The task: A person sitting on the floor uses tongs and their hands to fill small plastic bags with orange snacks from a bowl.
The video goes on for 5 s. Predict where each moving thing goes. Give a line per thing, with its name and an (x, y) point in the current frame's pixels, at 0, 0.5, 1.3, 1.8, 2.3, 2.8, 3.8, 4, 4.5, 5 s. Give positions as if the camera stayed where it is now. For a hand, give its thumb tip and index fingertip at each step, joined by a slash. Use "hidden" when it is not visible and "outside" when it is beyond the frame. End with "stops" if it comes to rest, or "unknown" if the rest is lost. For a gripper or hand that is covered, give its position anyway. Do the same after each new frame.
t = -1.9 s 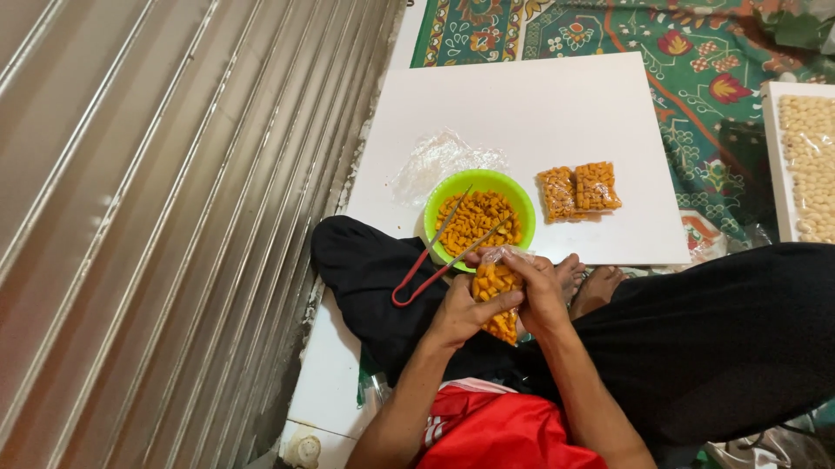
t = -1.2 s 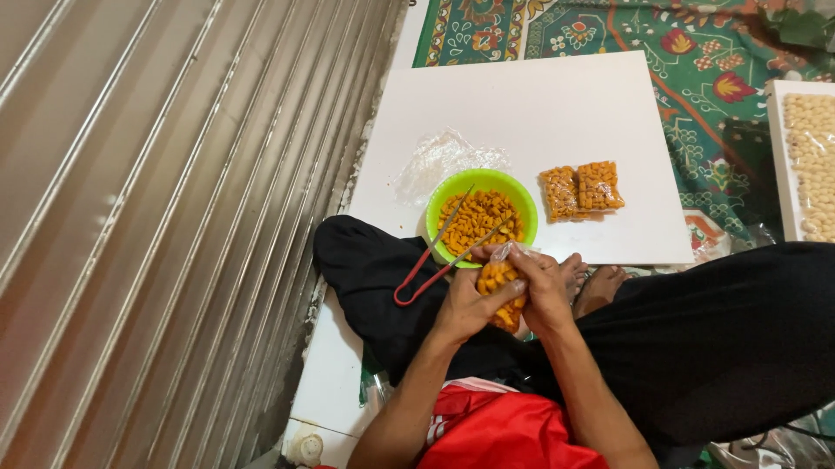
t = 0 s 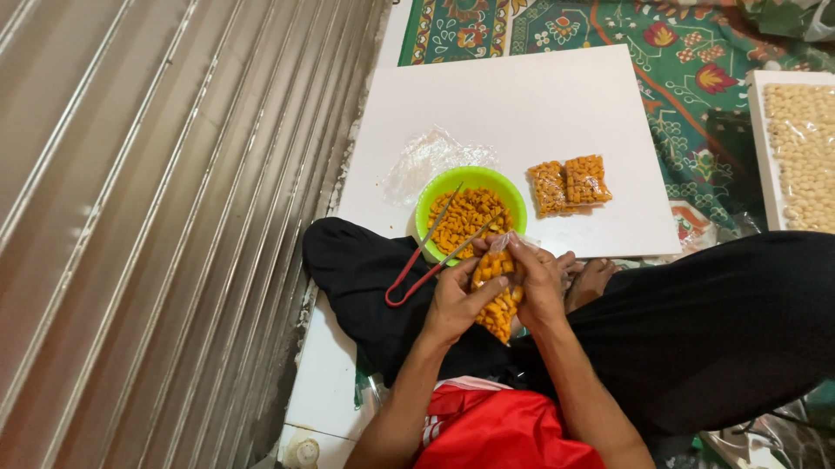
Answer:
clear plastic bag of orange snacks: (496, 289) (492, 303) (469, 313) (470, 314) (486, 273) (487, 247) (499, 254) (496, 253) (504, 257) (512, 257)
left hand: (508, 283)/(503, 275) (505, 298)/(496, 282) (481, 310)/(473, 292) (484, 313)/(474, 296) (491, 267)/(491, 255) (487, 240)/(489, 229) (497, 242)/(494, 243) (491, 245)/(490, 241) (500, 245)/(493, 248) (499, 240)/(506, 232)
right hand: (505, 226)/(493, 243) (503, 241)/(491, 260) (471, 262)/(466, 273) (474, 268)/(466, 278) (482, 203)/(480, 235) (500, 189)/(482, 190) (494, 194)/(493, 206) (491, 193)/(488, 199) (500, 200)/(498, 209) (504, 190)/(499, 204)

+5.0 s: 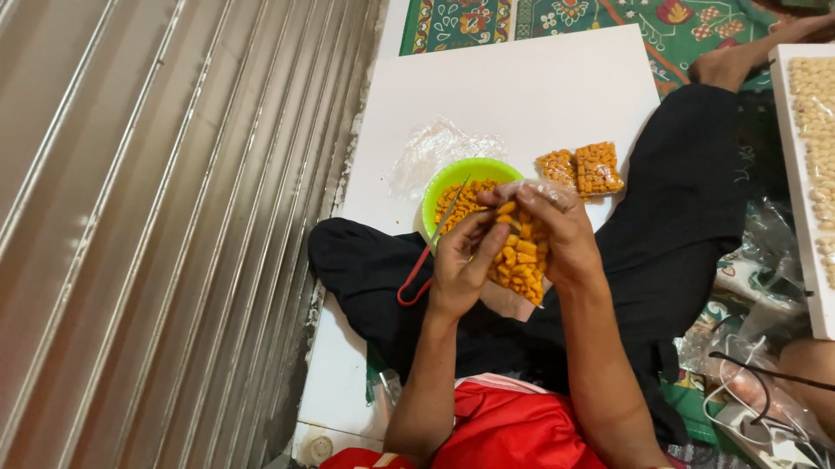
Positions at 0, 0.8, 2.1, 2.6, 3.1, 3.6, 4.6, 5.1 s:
clear plastic bag of orange snacks: (519, 246) (512, 248) (510, 247) (514, 260) (497, 250) stops
left hand: (506, 230)/(513, 221) (518, 240)/(510, 233) (504, 231)/(508, 234) (516, 251)/(513, 248) (498, 220)/(499, 221) (536, 244)/(525, 216) (521, 245)/(518, 240) (522, 249)/(523, 231)
right hand: (511, 178)/(506, 193) (505, 185)/(506, 203) (514, 198)/(491, 194) (507, 219)/(490, 216) (509, 221)/(492, 220) (510, 199)/(504, 226) (518, 205)/(504, 208) (523, 199)/(511, 210)

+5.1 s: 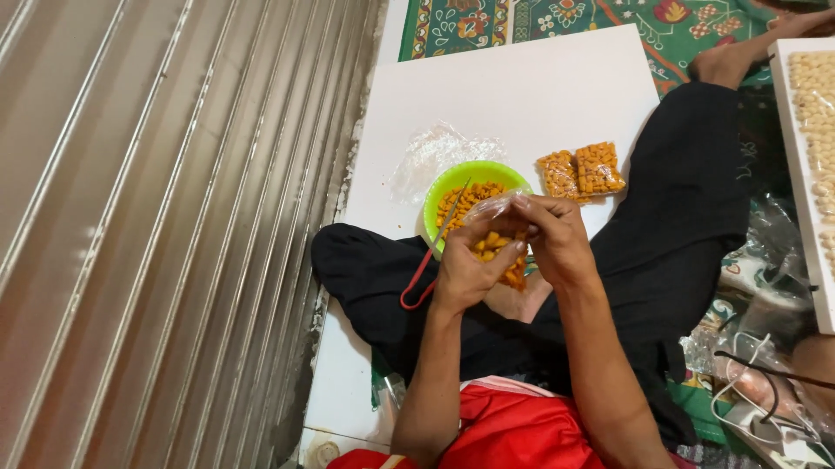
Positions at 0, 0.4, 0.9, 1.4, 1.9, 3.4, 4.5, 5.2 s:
clear plastic bag of orange snacks: (500, 248) (500, 252) (506, 249) (499, 257) (509, 249) (521, 233) (543, 217) (539, 226)
left hand: (522, 248)/(522, 230) (518, 240)/(519, 236) (522, 244)/(522, 236) (494, 226)/(506, 232) (496, 226)/(516, 223) (521, 250)/(505, 213) (471, 216)/(510, 217) (519, 250)/(515, 232)
right hand: (521, 198)/(509, 209) (520, 201)/(507, 210) (538, 189)/(531, 217) (495, 236)/(491, 230) (512, 179)/(499, 199) (524, 190)/(513, 182) (572, 178)/(588, 178) (545, 189)/(533, 182)

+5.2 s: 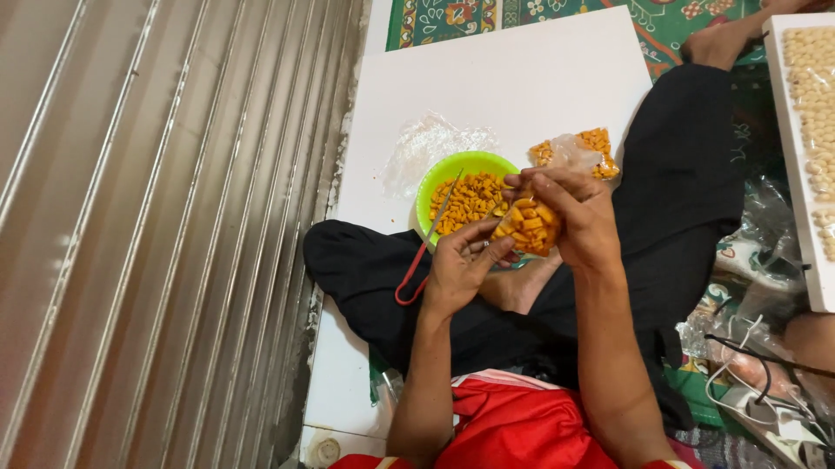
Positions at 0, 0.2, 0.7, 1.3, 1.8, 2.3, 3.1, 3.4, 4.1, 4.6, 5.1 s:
clear plastic bag of orange snacks: (532, 219) (534, 220) (538, 218) (533, 218) (525, 206) (534, 205) (511, 231) (515, 232) (511, 227) (494, 227) (494, 236)
left hand: (513, 243)/(508, 225) (509, 241)/(504, 241) (511, 250)/(513, 262) (533, 265)/(507, 208) (537, 263)/(526, 241) (543, 267)/(539, 287) (523, 248)/(510, 231) (513, 232)/(509, 217) (497, 226)/(496, 224) (457, 213)/(480, 205) (492, 227)/(486, 229)
right hand: (536, 181)/(524, 174) (539, 178)/(529, 173) (554, 172)/(541, 170) (549, 173)/(539, 170) (557, 165)/(535, 154) (580, 160)/(548, 151) (516, 211)/(510, 216) (515, 209)/(508, 212) (509, 220)/(504, 221) (503, 222)/(492, 218) (506, 235)/(489, 231)

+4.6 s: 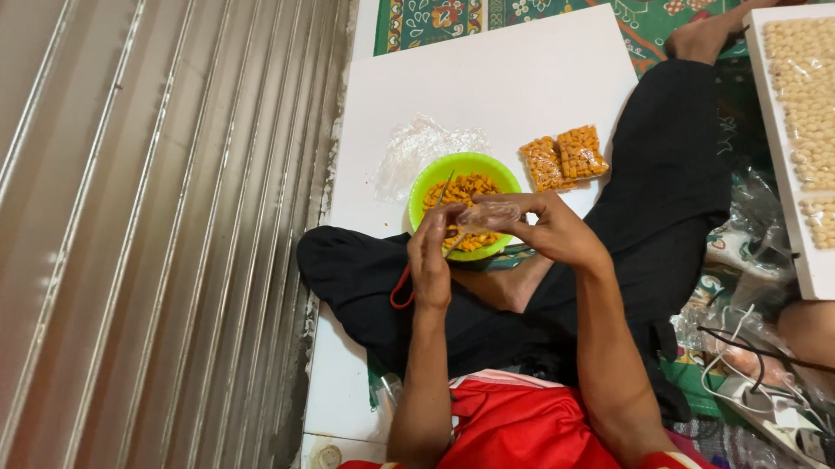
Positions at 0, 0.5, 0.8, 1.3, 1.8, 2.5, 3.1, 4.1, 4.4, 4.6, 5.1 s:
clear plastic bag of orange snacks: (481, 227) (482, 236) (489, 238) (495, 241) (495, 241) (495, 242) (493, 243) (491, 240) (499, 238) (495, 236) (490, 237)
left hand: (444, 215)/(467, 206) (480, 228)/(474, 230) (482, 227)/(480, 231) (489, 236)/(487, 232) (481, 234)/(477, 229) (482, 237)/(475, 229) (475, 232)/(477, 225) (498, 237)/(483, 231) (490, 235)/(489, 233) (480, 230)/(487, 222) (498, 235)/(493, 225)
right hand: (490, 222)/(479, 218) (494, 235)/(477, 231) (516, 221)/(512, 211) (515, 227)/(514, 221) (508, 230)/(503, 230) (513, 232)/(507, 233) (504, 239)/(514, 217) (508, 228)/(506, 225) (511, 231)/(515, 228) (509, 235)/(513, 236) (506, 233)/(505, 229)

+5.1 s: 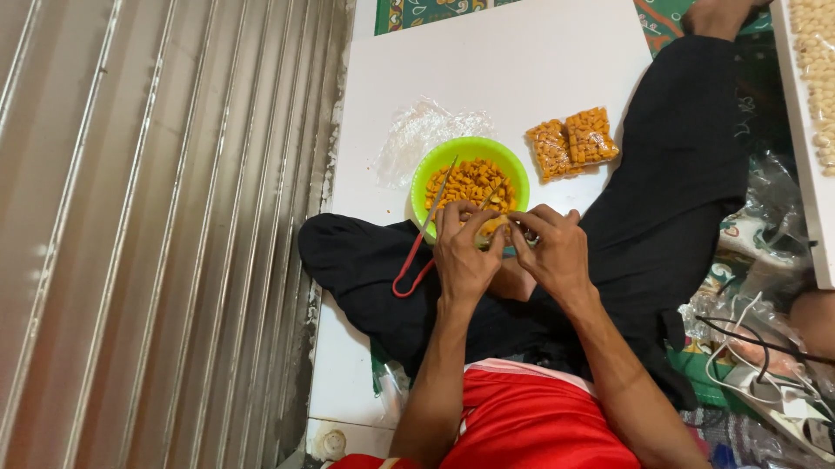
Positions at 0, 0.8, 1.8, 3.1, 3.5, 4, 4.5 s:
clear plastic bag of orange snacks: (494, 229) (497, 233) (522, 219) (516, 223) (524, 228) (540, 227) (546, 231)
left hand: (503, 227)/(497, 217) (485, 237)/(481, 227) (522, 205)/(515, 207) (539, 228)/(514, 228) (549, 254)/(524, 222) (510, 220)/(486, 199) (485, 228)/(444, 191)
right hand: (511, 225)/(510, 221) (518, 229)/(514, 222) (561, 201)/(555, 210) (553, 184)/(575, 211) (552, 201)/(561, 207) (566, 196)/(539, 209) (576, 209)/(533, 207)

